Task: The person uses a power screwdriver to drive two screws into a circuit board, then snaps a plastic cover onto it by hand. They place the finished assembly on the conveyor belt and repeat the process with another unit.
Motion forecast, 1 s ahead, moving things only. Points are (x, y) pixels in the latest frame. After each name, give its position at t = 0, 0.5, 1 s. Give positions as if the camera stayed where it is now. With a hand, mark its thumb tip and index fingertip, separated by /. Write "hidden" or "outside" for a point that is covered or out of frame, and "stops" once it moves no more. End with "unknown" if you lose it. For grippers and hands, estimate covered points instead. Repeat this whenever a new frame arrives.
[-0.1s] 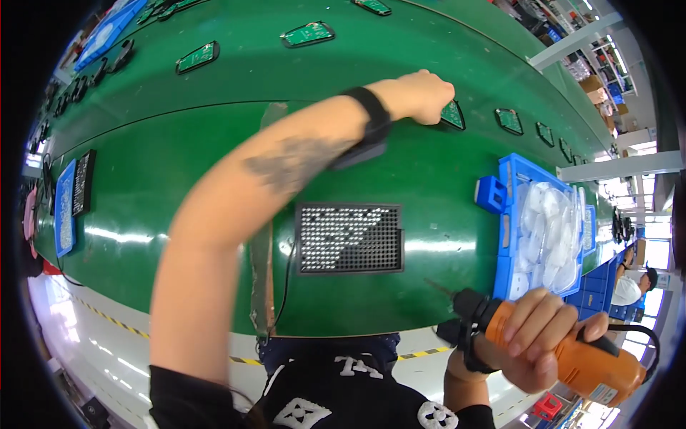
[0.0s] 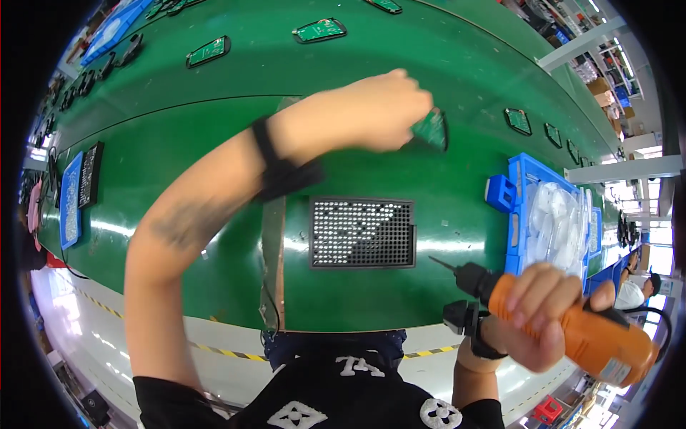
orange power screwdriver: (563, 322) (489, 254) (481, 250)
green circuit board in black housing: (429, 128) (356, 299) (358, 301)
left hand: (393, 139)/(405, 124) (344, 328)/(347, 309) (352, 326)/(350, 309)
right hand: (550, 330)/(600, 295) (452, 242)/(501, 196) (455, 236)/(491, 179)

